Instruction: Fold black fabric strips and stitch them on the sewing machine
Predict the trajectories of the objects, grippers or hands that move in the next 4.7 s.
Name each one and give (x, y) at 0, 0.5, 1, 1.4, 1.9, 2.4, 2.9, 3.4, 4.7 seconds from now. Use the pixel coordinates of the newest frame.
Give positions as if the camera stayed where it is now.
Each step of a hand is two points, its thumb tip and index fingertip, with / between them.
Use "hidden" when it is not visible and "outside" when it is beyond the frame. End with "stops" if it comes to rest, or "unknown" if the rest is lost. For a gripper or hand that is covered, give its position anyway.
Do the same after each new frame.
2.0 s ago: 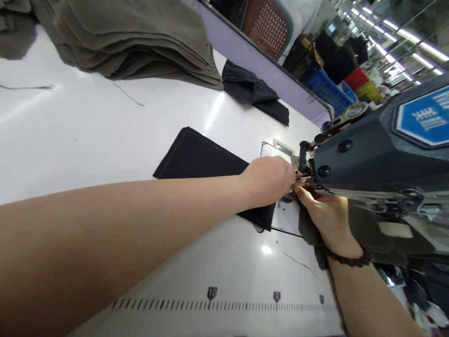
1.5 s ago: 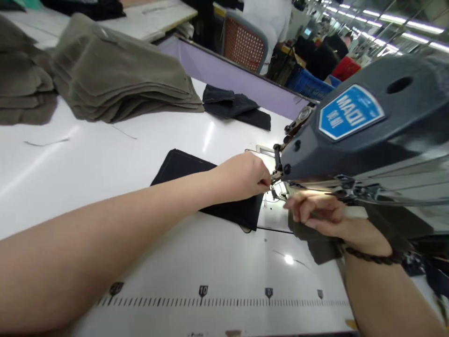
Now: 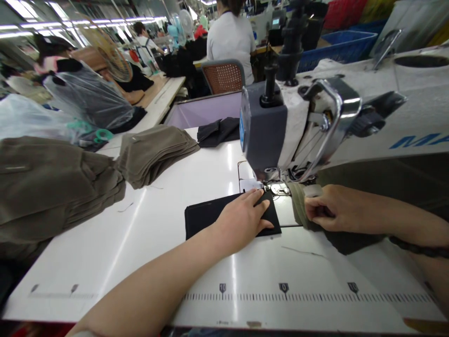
folded black fabric piece: (220, 213) (220, 213) (219, 210) (222, 208) (223, 205) (225, 194) (225, 186) stops
left hand: (273, 225)/(267, 202) (274, 225)/(268, 201) (272, 221)/(267, 198) (272, 224)/(269, 217) (269, 224)/(270, 221) (263, 215)/(267, 210) (259, 202)/(265, 200) (258, 198)/(264, 195) (259, 196)/(265, 195)
right hand: (319, 221)/(321, 224) (315, 220)/(316, 224) (296, 209)/(293, 214) (293, 216)/(276, 217) (293, 215)/(276, 215) (289, 212)/(272, 207) (289, 209)/(272, 202) stops

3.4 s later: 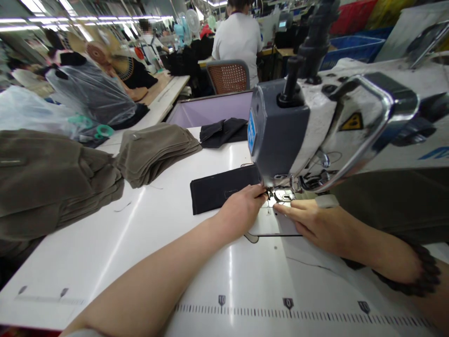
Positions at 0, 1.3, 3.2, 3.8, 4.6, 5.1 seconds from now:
folded black fabric piece: (226, 186) (224, 186) (200, 260) (191, 270) (229, 128) (229, 128)
left hand: (262, 203)/(268, 200) (262, 202)/(268, 201) (196, 235)/(206, 187) (183, 234)/(191, 197) (214, 183)/(222, 174) (234, 273)/(249, 268)

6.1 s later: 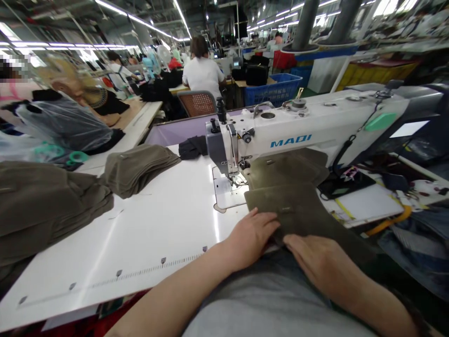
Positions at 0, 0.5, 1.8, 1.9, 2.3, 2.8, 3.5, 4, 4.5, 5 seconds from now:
olive and black two-sided fabric piece: (289, 212) (219, 228) (214, 211) (214, 211) (213, 211) (214, 211) (216, 212) stops
left hand: (265, 241)/(277, 226) (185, 254)/(197, 247) (187, 222)/(192, 215) stops
right hand: (296, 243)/(286, 244) (266, 252)/(251, 232) (243, 206)/(243, 204) (243, 205)/(243, 204) (243, 204)/(242, 203) (243, 203)/(242, 202) (243, 204)/(242, 200) (242, 207)/(246, 203) unknown

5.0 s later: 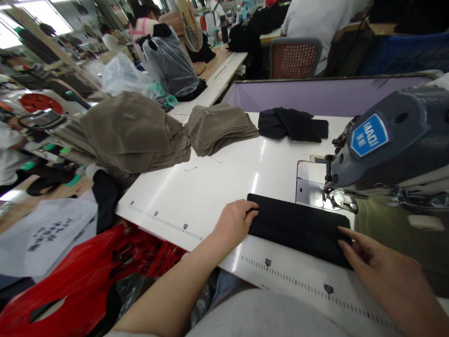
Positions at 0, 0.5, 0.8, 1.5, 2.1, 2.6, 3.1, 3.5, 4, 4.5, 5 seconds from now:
olive and black two-sided fabric piece: (296, 227) (296, 228) (295, 226) (288, 220) (308, 192) (310, 180) (310, 177) (311, 177) (310, 183) (308, 171) (306, 162)
left hand: (255, 212)/(259, 208) (255, 210)/(258, 206) (279, 221)/(283, 211) (266, 219)/(260, 192) (315, 204)/(313, 185) (323, 211)/(318, 190) (324, 209)/(318, 189) (323, 208)/(318, 190) (326, 219)/(322, 217) (323, 208)/(320, 207) (323, 197)/(319, 199)
right hand: (340, 240)/(337, 233) (342, 242)/(338, 231) (329, 238)/(306, 222) (310, 247)/(316, 217) (332, 232)/(323, 217) (336, 227)/(327, 212) (336, 225)/(328, 210) (336, 226)/(327, 210) (340, 233)/(328, 221) (336, 222)/(327, 210) (336, 221)/(328, 208)

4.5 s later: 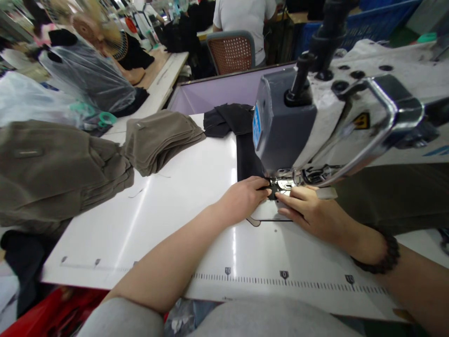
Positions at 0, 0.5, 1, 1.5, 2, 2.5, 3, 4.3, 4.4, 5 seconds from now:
olive and black two-sided fabric piece: (251, 165) (248, 156) (247, 155) (245, 157) (229, 187) (234, 201) (234, 200) (228, 176) (229, 174) (216, 165)
left hand: (270, 198)/(269, 197) (268, 187)/(268, 189) (268, 185)/(268, 187) (269, 187)/(268, 188) (271, 212)/(266, 200) (269, 226)/(271, 216) (269, 226)/(272, 216) (264, 191)/(267, 187) (264, 192)/(266, 189) (214, 174)/(224, 153)
right hand: (281, 209)/(276, 198) (282, 208)/(276, 196) (281, 208)/(276, 197) (282, 208)/(276, 197) (285, 210)/(279, 203) (285, 234)/(279, 224) (283, 229)/(281, 222) (284, 213)/(281, 207) stops

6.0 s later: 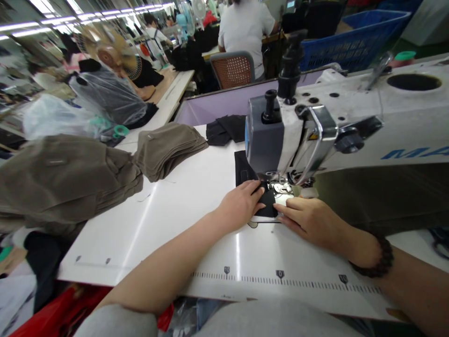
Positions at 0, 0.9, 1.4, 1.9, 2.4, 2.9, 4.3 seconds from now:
olive and black two-sided fabric piece: (251, 179) (250, 177) (252, 182) (250, 175) (245, 162) (242, 162) (233, 206)
left hand: (265, 205)/(263, 189) (266, 204)/(264, 191) (266, 212)/(269, 209) (266, 205)/(267, 203) (265, 192)/(264, 195) (264, 191)/(264, 191) (269, 230)/(271, 224)
right hand: (280, 216)/(275, 210) (280, 215)/(274, 208) (279, 220)/(275, 214) (278, 213)/(273, 205) (276, 208)/(272, 201) (276, 209)/(273, 201) (279, 227)/(280, 227)

